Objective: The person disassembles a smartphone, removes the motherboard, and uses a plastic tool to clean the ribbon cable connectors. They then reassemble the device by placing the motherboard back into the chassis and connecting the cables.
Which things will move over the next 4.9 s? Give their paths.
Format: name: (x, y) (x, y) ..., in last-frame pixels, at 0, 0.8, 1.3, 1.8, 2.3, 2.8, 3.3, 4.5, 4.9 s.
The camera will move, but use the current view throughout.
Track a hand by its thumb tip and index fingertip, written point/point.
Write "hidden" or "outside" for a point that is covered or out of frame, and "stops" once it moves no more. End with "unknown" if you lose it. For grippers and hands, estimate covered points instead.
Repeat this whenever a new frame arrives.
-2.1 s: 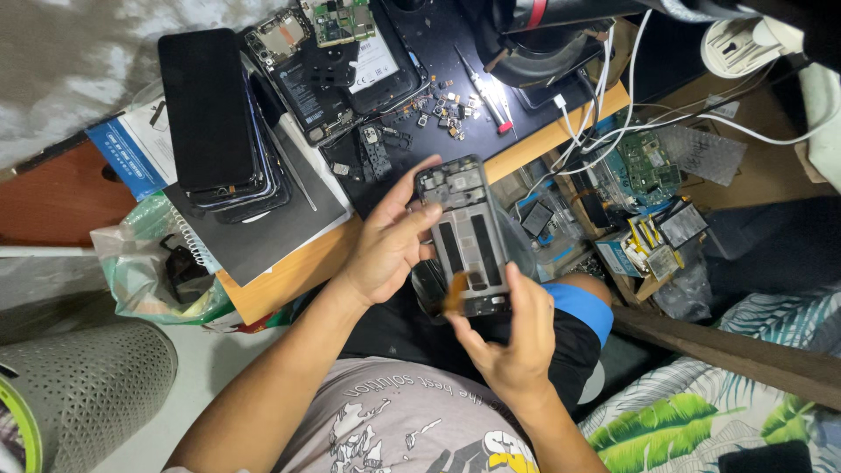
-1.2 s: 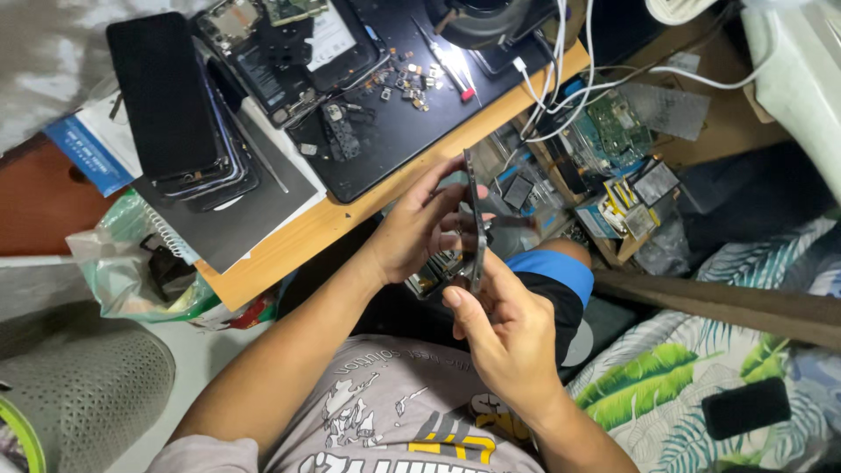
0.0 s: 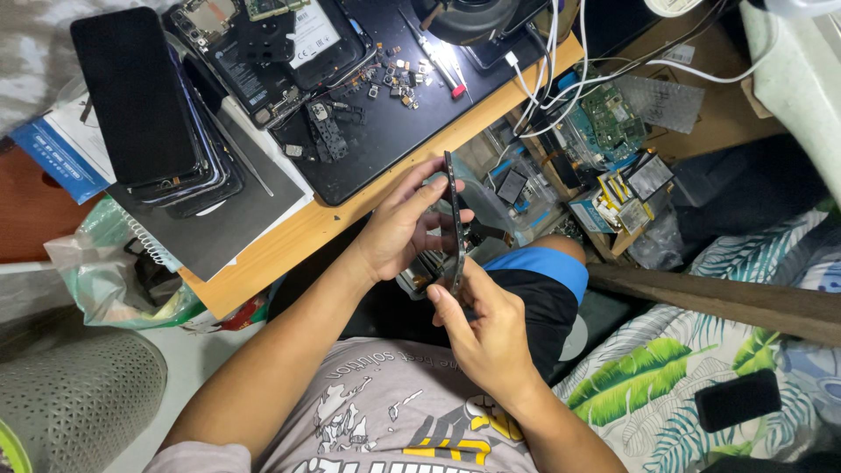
smartphone screen and chassis with orange ribbon cable: (455, 223) (456, 221) (455, 217) (457, 218) (492, 225) (485, 234) (477, 231) (454, 230) (447, 231)
left hand: (437, 182)/(448, 160) (450, 184)/(462, 165) (444, 221)/(454, 157) (450, 217)/(455, 155) (431, 177)/(450, 166) (434, 175)/(457, 174) (423, 162)/(454, 175) (432, 174)/(455, 177) (430, 177)/(453, 184)
right hand: (434, 291)/(438, 255) (436, 282)/(437, 252) (430, 279)/(437, 238) (431, 283)/(435, 247) (505, 284)/(479, 276) (507, 299)/(540, 233) (522, 281)/(541, 256) (454, 290)/(471, 300) (442, 293)/(462, 301)

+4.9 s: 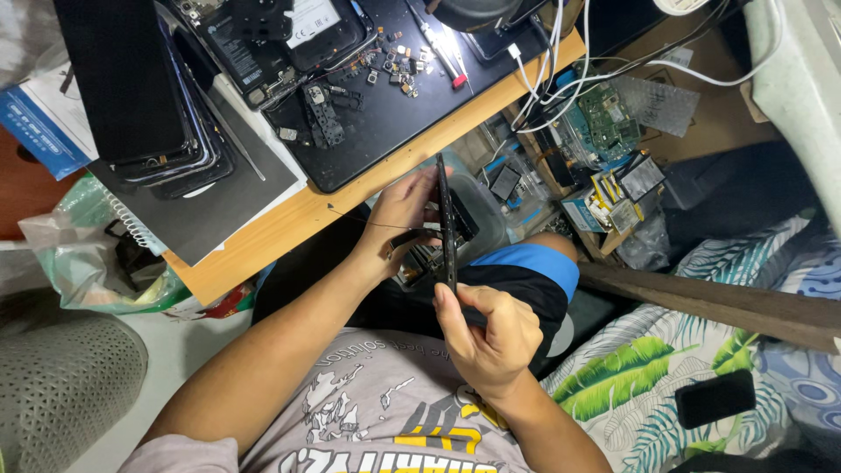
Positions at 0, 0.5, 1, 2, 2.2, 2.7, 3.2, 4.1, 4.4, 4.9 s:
smartphone screen and chassis with orange ribbon cable: (447, 223) (448, 222) (482, 221) (367, 158) (369, 159) (342, 133) (323, 107) stops
small screwdriver with red cap: (436, 47) (436, 47) (436, 47) (446, 37) (452, 36) (599, 195) (452, 226) (384, 228) (378, 221) (388, 215)
left hand: (432, 169)/(454, 177) (428, 171)/(450, 179) (418, 175)/(438, 155) (309, 124)/(399, 120) (319, 123)/(402, 123) (284, 105)/(369, 101) (257, 92)/(350, 79) (259, 98)/(352, 78) (263, 101)/(357, 82) (267, 101)/(357, 88)
right hand: (440, 285)/(462, 293) (445, 276)/(463, 286) (514, 282)/(502, 275) (458, 61)/(467, 53) (464, 50)/(468, 34) (631, 198)/(624, 195) (428, 226)/(460, 218) (371, 233)/(394, 233) (366, 214)/(386, 212) (365, 220)/(395, 222)

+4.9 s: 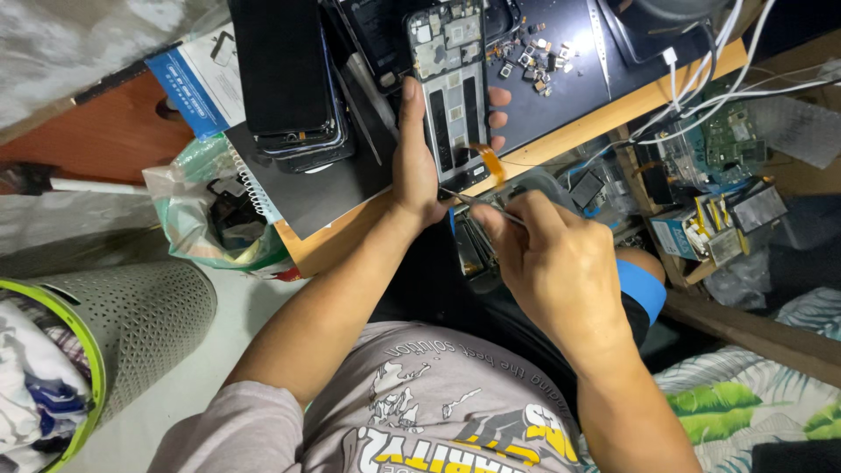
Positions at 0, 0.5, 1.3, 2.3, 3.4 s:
smartphone screen and chassis with orange ribbon cable: (452, 97) (450, 100) (480, 100) (471, 100) (453, 103)
small screwdriver with red cap: (497, 213) (475, 206) (477, 208) (476, 210) (486, 209)
left hand: (402, 82)/(485, 79) (401, 83)/(485, 84) (446, 97)/(502, 112) (434, 88)/(497, 107) (408, 82)/(486, 96)
right hand: (480, 214)/(511, 221) (476, 219)/(504, 224) (498, 210)/(489, 224) (492, 222)/(487, 208) (490, 215)/(512, 208)

